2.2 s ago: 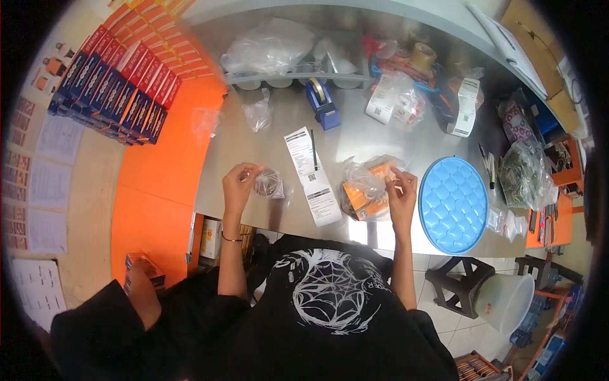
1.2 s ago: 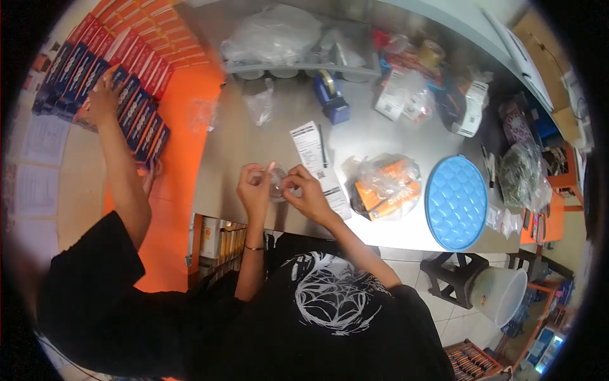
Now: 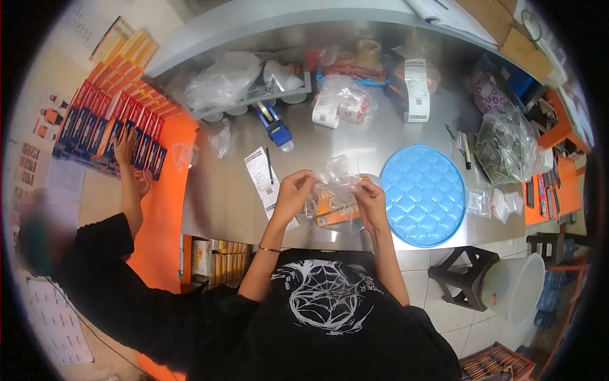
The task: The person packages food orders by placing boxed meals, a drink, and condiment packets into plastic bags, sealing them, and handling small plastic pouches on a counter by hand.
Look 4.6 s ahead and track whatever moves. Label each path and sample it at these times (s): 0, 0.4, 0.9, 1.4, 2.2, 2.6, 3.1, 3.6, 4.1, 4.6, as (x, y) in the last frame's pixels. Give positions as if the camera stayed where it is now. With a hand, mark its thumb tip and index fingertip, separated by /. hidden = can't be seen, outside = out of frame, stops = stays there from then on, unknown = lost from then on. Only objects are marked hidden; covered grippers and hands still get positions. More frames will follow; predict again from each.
left hand: (318, 180)/(319, 183) (318, 174)/(318, 173) (319, 179)/(307, 167) (322, 186)/(313, 171) (315, 185)/(311, 164) (308, 179)/(302, 170) (312, 179)/(312, 167) (323, 189)/(319, 166) (315, 178)/(302, 161) (324, 180)/(306, 156)
right hand: (349, 192)/(351, 185) (362, 175)/(358, 172) (334, 164)/(329, 166) (325, 190)/(326, 188) (360, 168)/(361, 164) (358, 177)/(363, 169) (356, 172)/(362, 172) (340, 183)/(343, 172) (328, 187)/(328, 171) (354, 195)/(356, 192)

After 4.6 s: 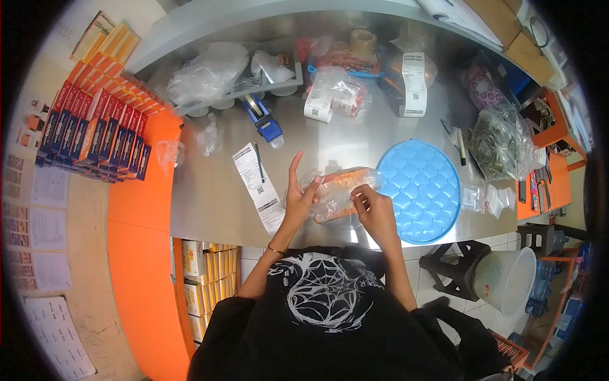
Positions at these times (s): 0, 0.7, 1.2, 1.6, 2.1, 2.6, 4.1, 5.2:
drink cup in clear plastic wrap: hidden hidden (302, 206) (302, 206) (298, 201) (293, 195) (289, 186) (287, 184)
left hand: (322, 182)/(301, 156) (325, 188)/(315, 168) (306, 192)/(315, 163) (306, 197)/(314, 167) (302, 199)/(310, 178) (301, 193)/(292, 173) (306, 193)/(307, 184) (307, 192)/(308, 184)
right hand: (353, 198)/(356, 194) (349, 187)/(348, 181) (352, 183)/(352, 176) (339, 186)/(337, 179) (327, 201)/(326, 194) (309, 189)/(307, 180) (320, 189)/(319, 183) (315, 188)/(317, 185)

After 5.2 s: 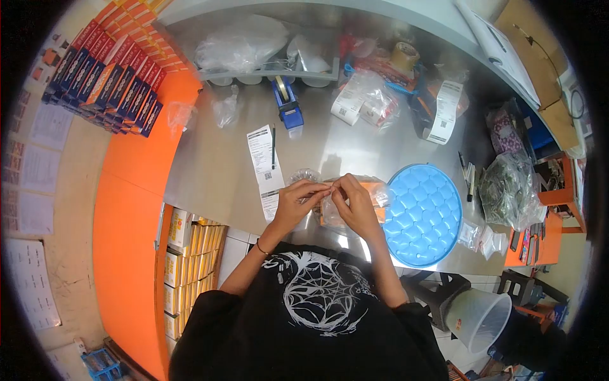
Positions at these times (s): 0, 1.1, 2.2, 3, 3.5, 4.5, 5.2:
long white order receipt: (266, 171) (266, 171) (266, 171) (266, 171) (266, 171) (259, 164) (267, 227)
thin black pen: (273, 149) (273, 149) (233, 143) (237, 150) stops
left hand: (324, 193)/(326, 185) (326, 196)/(323, 186) (241, 149)/(231, 137) (287, 125)/(271, 115) (280, 124)/(278, 127) (231, 132)/(234, 132) (219, 226)/(222, 214)
right hand: (334, 192)/(336, 189) (330, 194)/(327, 198) (279, 121)/(295, 103) (265, 183)/(265, 186) (265, 174)/(264, 177) (279, 144)/(293, 148) (315, 223)/(331, 229)

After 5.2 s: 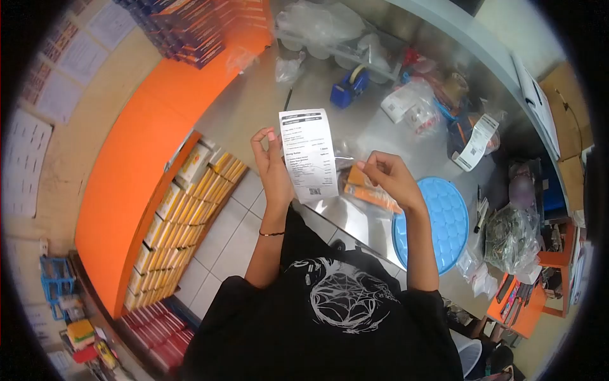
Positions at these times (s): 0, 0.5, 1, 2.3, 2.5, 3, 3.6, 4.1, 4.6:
drink cup in clear plastic wrap: (342, 153) (342, 153) (342, 153) (342, 153) (342, 153) (359, 117) (419, 111) (425, 110) (439, 113)
clear plastic bag with orange meal boxes: (369, 187) (369, 187) (369, 187) (383, 184) (384, 182) (393, 144) (440, 144) (447, 149) (461, 157)
long white order receipt: (309, 157) (366, 209) (372, 209) (372, 210) (374, 209) (381, 171) (433, 162) (427, 159) (444, 163)
left hand: (269, 134)/(273, 128) (334, 195)/(334, 188) (343, 185)/(343, 181) (343, 183)/(333, 180) (343, 174)/(322, 156) (359, 138)/(354, 118) (414, 132)/(412, 112) (407, 127)/(405, 116) (442, 203)/(444, 203)
right hand: (358, 165)/(369, 177) (405, 213)/(414, 220) (408, 203)/(411, 208) (406, 204)/(403, 207) (406, 201)/(404, 200) (406, 166)/(414, 172) (448, 164)/(452, 171) (446, 165)/(451, 175) (369, 330)/(369, 328)

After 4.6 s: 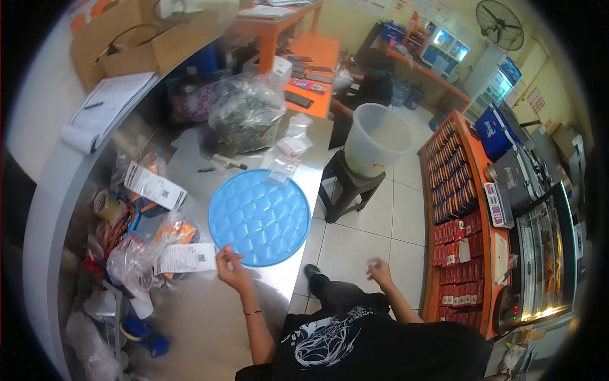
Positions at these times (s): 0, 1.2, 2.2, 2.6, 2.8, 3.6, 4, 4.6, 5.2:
small clear plastic pouches: (298, 129) (305, 112) (305, 114) stops
left hand: (229, 252)/(228, 248) (313, 110)/(303, 105) (312, 109)/(304, 109) (312, 110)/(304, 110) (311, 110)/(303, 110) (310, 110)/(304, 110) stops
right hand: (367, 263)/(365, 262) (415, 169)/(414, 169) (411, 159)/(409, 159) (409, 161)/(407, 161) (407, 162)/(406, 162) (405, 161)/(404, 163) (402, 165)/(402, 167) (402, 168)/(402, 171) (401, 172)/(401, 176)

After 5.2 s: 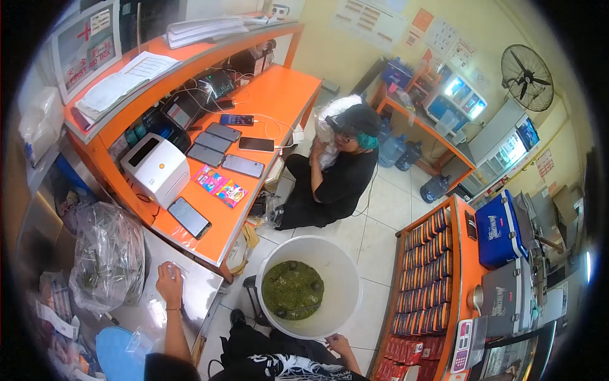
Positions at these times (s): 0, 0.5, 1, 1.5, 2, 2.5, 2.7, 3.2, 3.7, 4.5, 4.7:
small clear plastic pouches: (174, 271) (177, 270) (174, 270) (176, 269) (179, 269) (179, 269) (177, 269) (176, 268) (177, 268) (214, 284) (212, 286)
left hand: (174, 267)/(169, 264) (173, 266)/(170, 264) (173, 266)/(169, 263) (173, 266)/(170, 264) (174, 266)/(170, 262) (175, 266)/(171, 262) (174, 266)/(170, 263) (172, 265)/(169, 263) (172, 265)/(169, 261) (207, 272)/(208, 270) (204, 273)/(204, 270)
right hand: (326, 338)/(326, 339) (323, 366)/(325, 365) (285, 347)/(286, 345) (270, 355)/(273, 353) (260, 354)/(263, 353) (258, 343)/(260, 343) (262, 343)/(264, 342) (246, 337)/(246, 335) (231, 332)/(230, 329) (215, 312)/(222, 294) (232, 301)/(219, 292)

